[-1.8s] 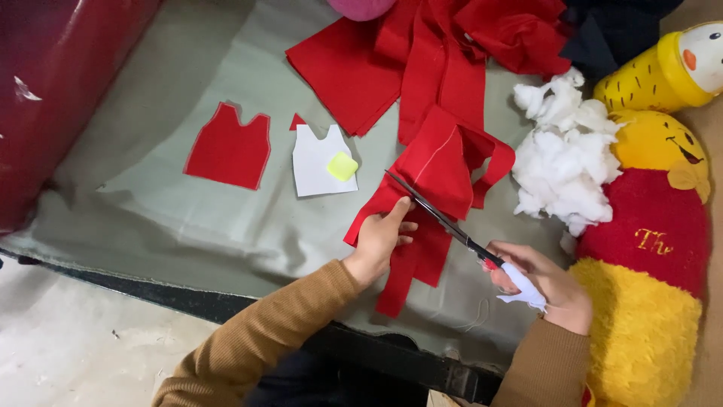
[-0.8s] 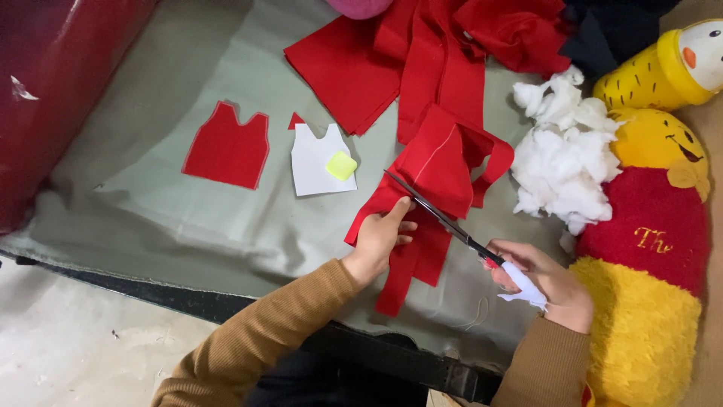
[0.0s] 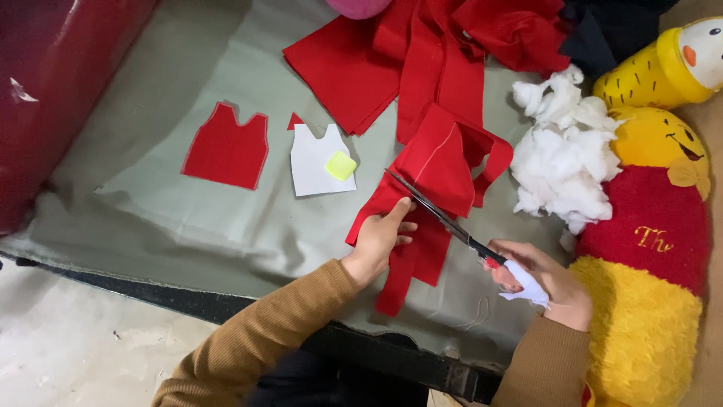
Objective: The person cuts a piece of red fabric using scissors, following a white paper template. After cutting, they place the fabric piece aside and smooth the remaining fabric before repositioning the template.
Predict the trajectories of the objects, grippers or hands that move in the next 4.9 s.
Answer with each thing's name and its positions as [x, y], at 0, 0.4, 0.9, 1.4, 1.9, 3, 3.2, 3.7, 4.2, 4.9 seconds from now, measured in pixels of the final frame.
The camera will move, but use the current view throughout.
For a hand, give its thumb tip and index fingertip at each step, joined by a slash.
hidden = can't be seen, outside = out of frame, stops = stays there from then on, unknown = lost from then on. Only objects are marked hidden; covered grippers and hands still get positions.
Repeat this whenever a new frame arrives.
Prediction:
large scissors with cloth-wrapped handles: [468, 239] [468, 239] [468, 239] [467, 239] [468, 240] [462, 246] [461, 247] [458, 248] [458, 242] [451, 244]
left hand: [403, 201]/[413, 210] [404, 203]/[414, 210] [404, 203]/[413, 210] [404, 202]/[414, 210] [406, 200]/[411, 208] [408, 199]/[413, 211] [407, 200]/[412, 212] [407, 204]/[412, 211] [388, 187]/[376, 167] [410, 192]/[400, 189]
right hand: [514, 270]/[498, 246] [507, 276]/[498, 246] [502, 278]/[497, 246] [502, 277]/[496, 248] [490, 272]/[494, 277] [484, 281]/[482, 279] [482, 281]/[481, 281] [478, 280]/[479, 280] [489, 279]/[477, 271] [480, 280]/[448, 267]

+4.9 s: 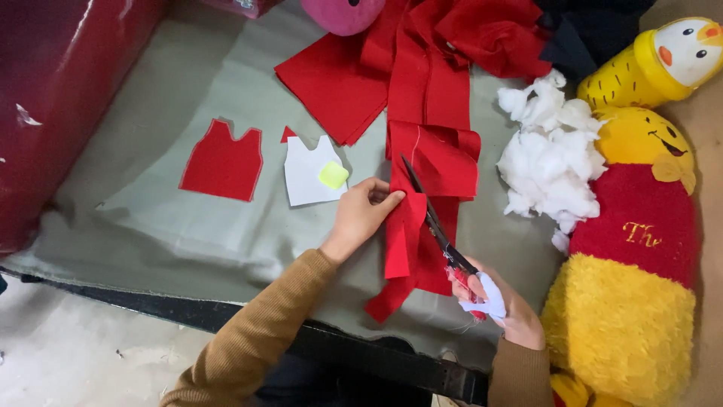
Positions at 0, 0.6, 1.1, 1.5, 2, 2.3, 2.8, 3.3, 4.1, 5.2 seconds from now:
large scissors with cloth-wrapped handles: [444, 243] [438, 241] [437, 244] [434, 248] stops
left hand: [402, 195]/[394, 193] [405, 203]/[392, 208] [416, 205]/[390, 192] [427, 221]/[404, 206] [416, 217]/[407, 212] [407, 214]/[404, 209] [407, 210]/[403, 205] [406, 206]/[400, 210] [409, 208]/[399, 216] [409, 208]/[400, 220]
right hand: [473, 277]/[442, 266] [465, 280]/[441, 264] [462, 293]/[439, 276] [452, 288]/[434, 283] [453, 286]/[434, 279] [456, 292]/[436, 273] [465, 317]/[474, 310] [453, 297]/[459, 310] [449, 310]/[458, 312] [450, 291]/[452, 311]

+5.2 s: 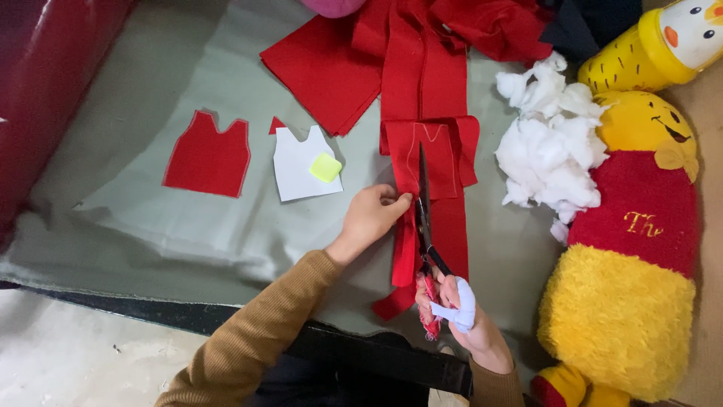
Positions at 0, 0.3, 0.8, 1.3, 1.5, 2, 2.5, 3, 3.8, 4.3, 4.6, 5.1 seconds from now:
right hand: [449, 285]/[450, 305] [450, 288]/[449, 301] [450, 282]/[423, 285] [449, 282]/[427, 287] [444, 284]/[428, 291] [444, 294]/[444, 298] [448, 291]/[428, 270] [438, 296]/[443, 298] [444, 294]/[431, 283] [442, 299]/[442, 297] [443, 284]/[431, 286] [446, 283]/[432, 282]

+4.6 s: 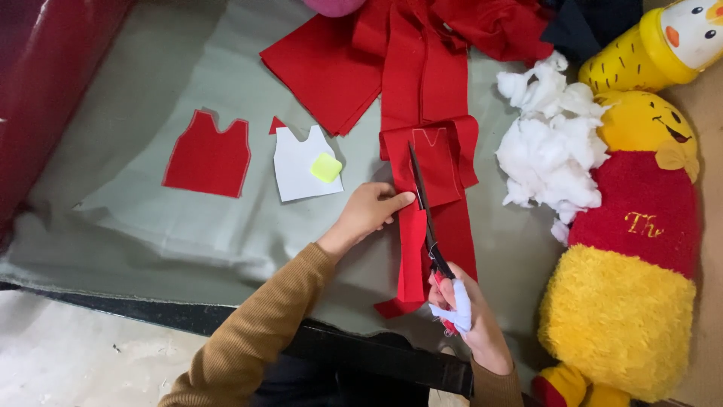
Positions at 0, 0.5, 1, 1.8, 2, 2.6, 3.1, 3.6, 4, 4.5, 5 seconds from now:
red fabric strip with chalk outline: [435, 192] [434, 194] [432, 195] [433, 197] [433, 197] [434, 197] [438, 199] [436, 199] [437, 201] [437, 203] [440, 206]
left hand: [409, 197]/[400, 210] [408, 200]/[400, 213] [401, 177]/[392, 191] [400, 184]/[395, 199] [400, 185]/[394, 200] [400, 185]/[394, 201] [403, 190]/[397, 200] [403, 191]/[396, 203] [404, 180]/[396, 196] [402, 188]/[397, 202] [405, 193]/[393, 208]
right hand: [442, 284]/[430, 286] [445, 283]/[431, 282] [446, 288]/[431, 279] [439, 284]/[423, 277] [444, 296]/[432, 286] [442, 286]/[428, 278] [444, 289]/[432, 279] [446, 289]/[436, 257] [446, 283]/[430, 268] [456, 289]/[439, 277] [453, 293]/[438, 260]

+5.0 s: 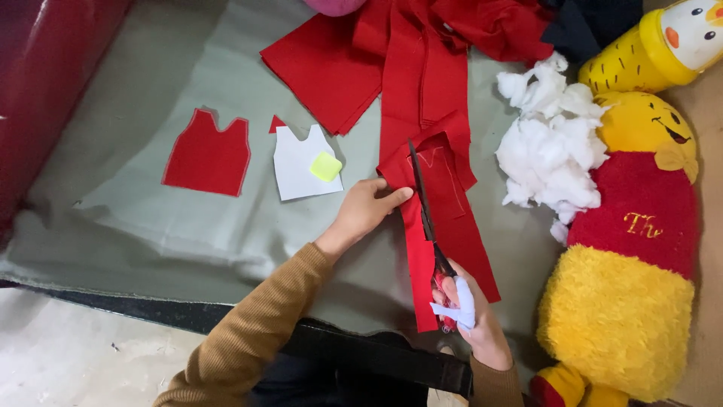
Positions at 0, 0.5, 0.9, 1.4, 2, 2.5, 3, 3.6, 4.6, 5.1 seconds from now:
large scissors with cloth-wrapped handles: [434, 240] [435, 238] [435, 238] [436, 241] [436, 240] [442, 240] [445, 239] [443, 238] [449, 241] [452, 240]
right hand: [453, 294]/[439, 260] [450, 302]/[454, 296] [456, 286]/[440, 280] [468, 294]/[474, 301] [461, 296]/[467, 296] [470, 291]/[456, 275] [468, 280]/[448, 273] [477, 300]/[473, 291] [469, 280]/[452, 278] [473, 280]/[463, 279]

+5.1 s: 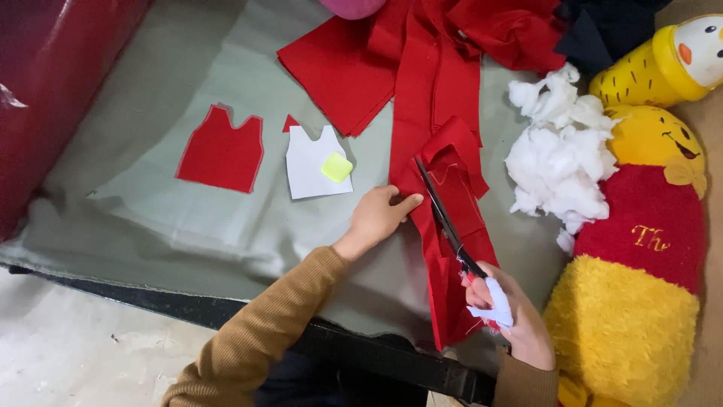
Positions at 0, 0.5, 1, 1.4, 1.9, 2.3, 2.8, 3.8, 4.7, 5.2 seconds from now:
large scissors with cloth-wrapped handles: [459, 248] [460, 247] [462, 247] [464, 248] [461, 250] [461, 249] [462, 249] [463, 251] [464, 250] [473, 254]
left hand: [417, 199]/[401, 216] [416, 199]/[402, 214] [417, 200]/[400, 216] [417, 200]/[404, 213] [419, 205]/[402, 219] [419, 202]/[399, 217] [419, 203]/[400, 214] [418, 205]/[395, 218] [417, 203]/[398, 215] [400, 192]/[386, 197]
right hand: [478, 288]/[468, 286] [479, 287]/[473, 286] [483, 291]/[468, 282] [495, 285]/[483, 290] [479, 286]/[479, 295] [476, 290]/[474, 287] [473, 294]/[482, 289] [482, 295]/[473, 285] [474, 289]/[476, 285] [501, 309]/[484, 277]

